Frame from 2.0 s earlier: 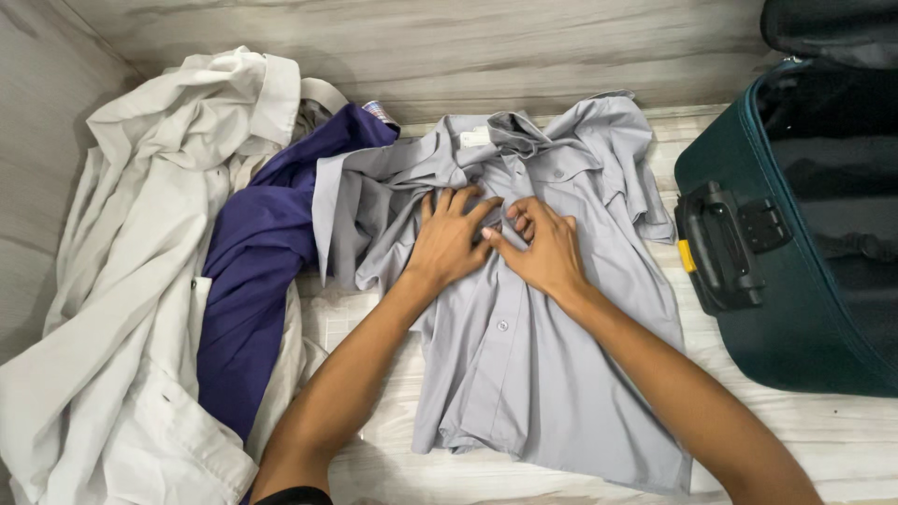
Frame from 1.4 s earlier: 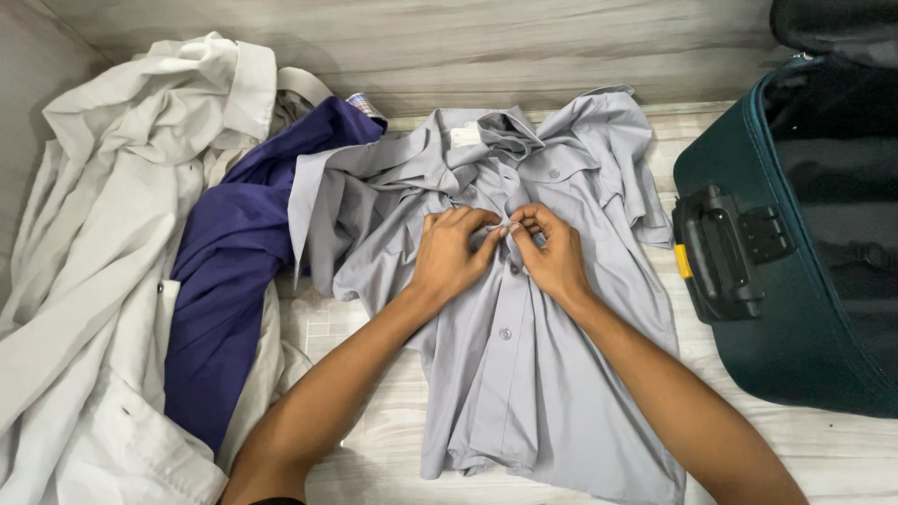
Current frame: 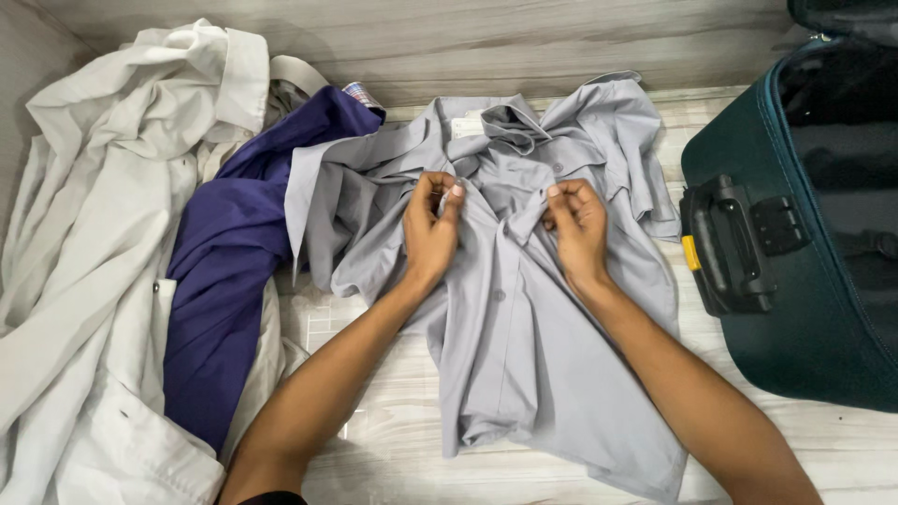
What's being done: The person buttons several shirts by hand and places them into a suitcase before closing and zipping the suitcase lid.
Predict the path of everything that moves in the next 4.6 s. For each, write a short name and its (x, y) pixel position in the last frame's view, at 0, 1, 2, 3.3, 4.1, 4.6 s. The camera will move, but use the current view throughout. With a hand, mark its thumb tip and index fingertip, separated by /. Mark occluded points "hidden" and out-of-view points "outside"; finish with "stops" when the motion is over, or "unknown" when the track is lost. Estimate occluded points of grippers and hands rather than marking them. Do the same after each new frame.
left hand: (459, 186)/(456, 186) (512, 252)/(520, 232) (511, 263)/(504, 245) (489, 236)/(491, 225) (520, 272)/(513, 254) (510, 267)/(513, 253)
right hand: (546, 195)/(548, 198) (534, 171)/(540, 168) (519, 254)/(526, 248) (546, 235)/(553, 241) (545, 237)/(559, 226) (517, 260)/(529, 250)

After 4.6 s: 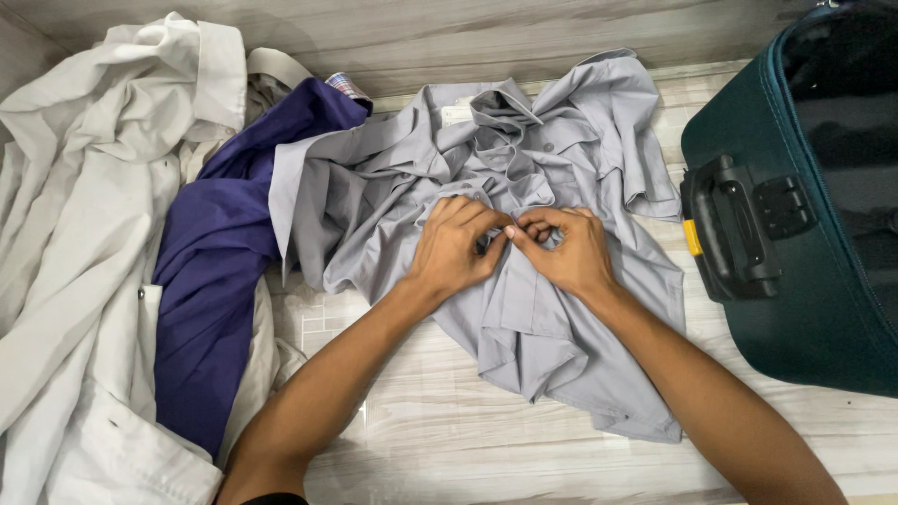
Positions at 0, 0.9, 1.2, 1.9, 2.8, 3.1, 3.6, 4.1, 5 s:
grey button-up shirt: (511, 255) (511, 253) (512, 252) (507, 251) (515, 277) (512, 284) stops
left hand: (503, 239)/(506, 225) (511, 240)/(502, 233) (513, 247)/(506, 239) (501, 240)/(490, 238) (509, 372)/(531, 359) (430, 199)/(415, 154) (418, 181)/(379, 134) (446, 165)/(440, 169) (548, 257)/(562, 219)
right hand: (511, 232)/(522, 221) (527, 225)/(530, 222) (534, 227)/(539, 231) (523, 242)/(526, 242) (603, 197)/(595, 202) (561, 194)/(590, 142) (564, 164)/(607, 112) (569, 162)/(582, 135) (571, 189)/(580, 175)

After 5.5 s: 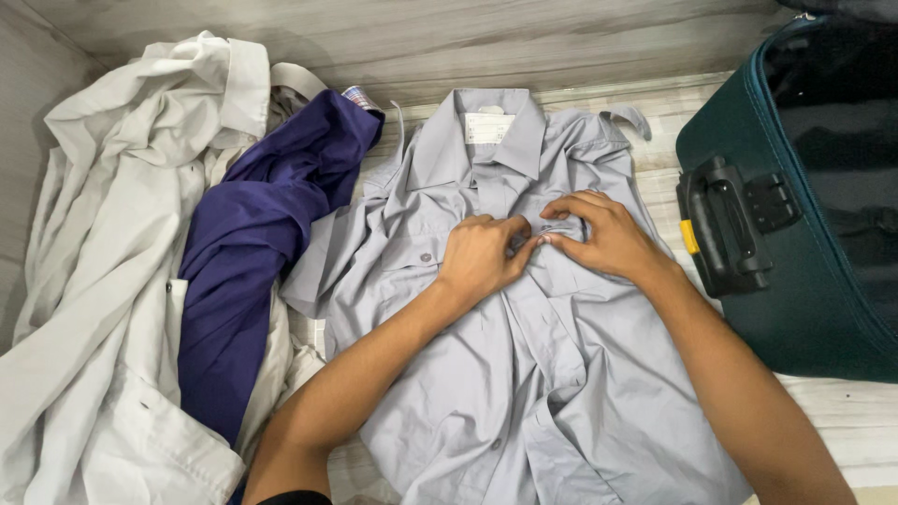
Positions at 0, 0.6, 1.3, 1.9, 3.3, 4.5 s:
left hand: (538, 243)/(522, 239) (538, 236)/(530, 225) (522, 236)/(519, 223) (521, 238)/(522, 228) (504, 206)/(504, 202) (448, 245)/(456, 221)
right hand: (547, 241)/(547, 217) (550, 228)/(556, 215) (535, 237)/(549, 228) (536, 240)/(541, 231) (573, 241)/(581, 240) (498, 237)/(504, 224)

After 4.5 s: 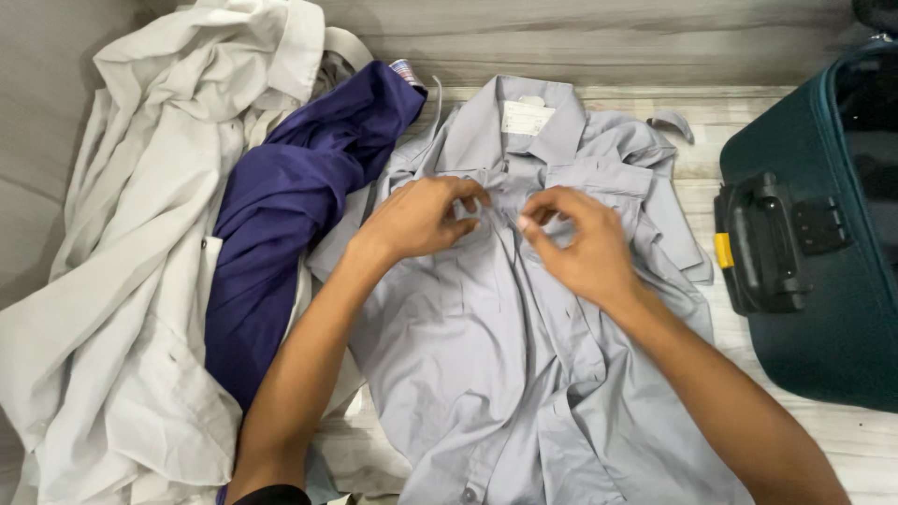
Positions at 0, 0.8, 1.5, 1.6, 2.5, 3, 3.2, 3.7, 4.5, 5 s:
left hand: (471, 229)/(481, 205) (473, 236)/(473, 229) (481, 234)/(484, 230) (481, 232)/(484, 225) (483, 235)/(481, 229) (486, 233)/(485, 234) (486, 236)/(488, 233) (492, 235)/(494, 236) (492, 248)/(489, 244) (488, 250)/(486, 248)
right hand: (525, 226)/(532, 213) (478, 260)/(492, 236) (493, 248)/(499, 243) (496, 247)/(501, 240) (494, 244)/(499, 239) (493, 244)/(504, 241) (495, 245)/(501, 243) (500, 243)/(505, 245) stops

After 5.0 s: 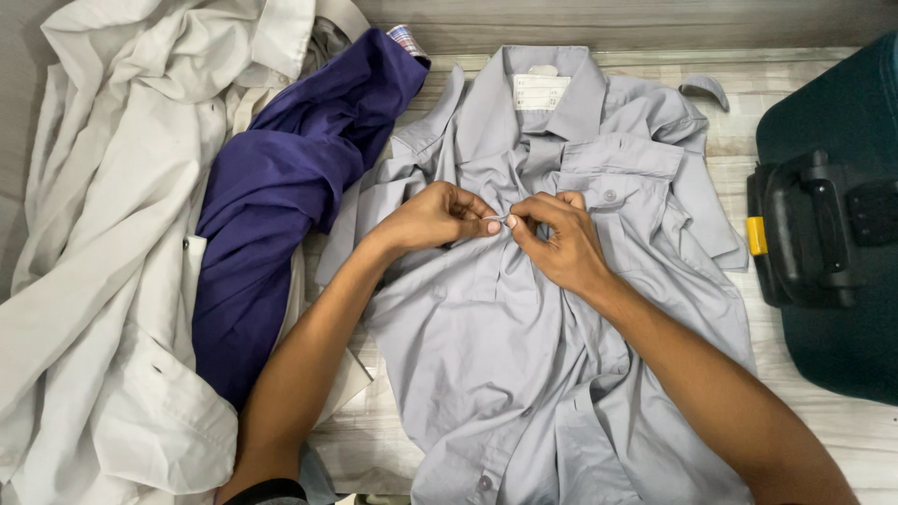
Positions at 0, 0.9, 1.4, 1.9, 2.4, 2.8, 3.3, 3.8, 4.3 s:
grey button-up shirt: (539, 290) (541, 293) (536, 292) (538, 290) (555, 296) (552, 298) (555, 322) (570, 309) (643, 351)
left hand: (494, 232)/(491, 230) (495, 226)/(497, 222) (486, 191)/(481, 189) (461, 166)/(465, 155) (505, 223)/(506, 169) (462, 175)/(430, 125) (581, 127)/(566, 112) (568, 93)/(585, 85) (593, 55)/(599, 28)
right hand: (511, 222)/(511, 221) (512, 220)/(514, 220) (494, 237)/(504, 217) (490, 250)/(499, 229) (586, 188)/(617, 141) (661, 145)/(701, 117) (597, 149)/(564, 122) (591, 163)/(609, 126) (664, 320)/(610, 310)

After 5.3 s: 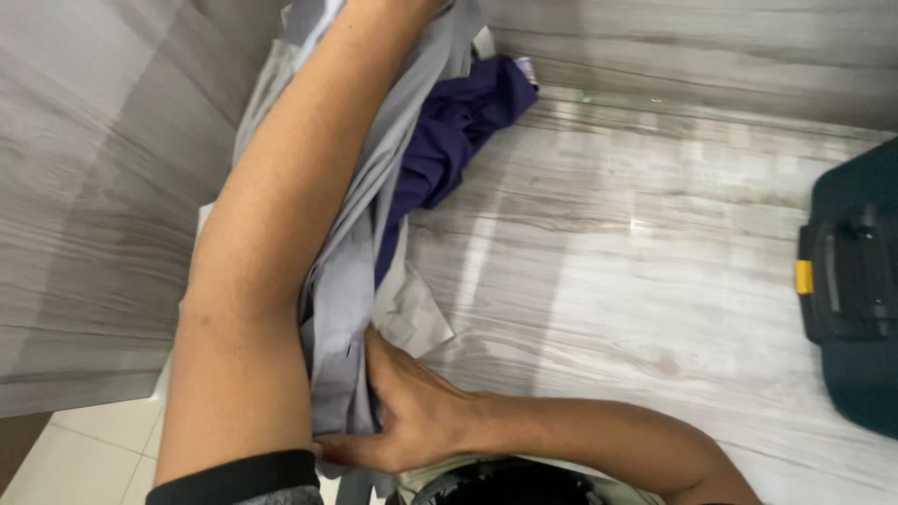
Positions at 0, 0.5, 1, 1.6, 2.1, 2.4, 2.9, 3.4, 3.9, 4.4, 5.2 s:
grey button-up shirt: (358, 231) (339, 229) (330, 215) (280, 150) stops
dark teal suitcase: (856, 288) (856, 288) (856, 288) (856, 288) (856, 288) (856, 288) (856, 288) (785, 288) (772, 292) (638, 282) (639, 288)
left hand: (433, 7)/outside (364, 62)/(361, 50) (359, 56)/(341, 22) (556, 289)/(530, 275) (791, 295)/(811, 245) outside outside outside (823, 218)/(836, 172) (671, 163)/(672, 133) (752, 120)/(827, 53)
right hand: (326, 447)/(360, 277) (369, 123)/(413, 76) (385, 147)/(406, 107) (582, 216)/(565, 228) (771, 355)/(806, 333) outside outside outside outside outside (843, 107)/outside

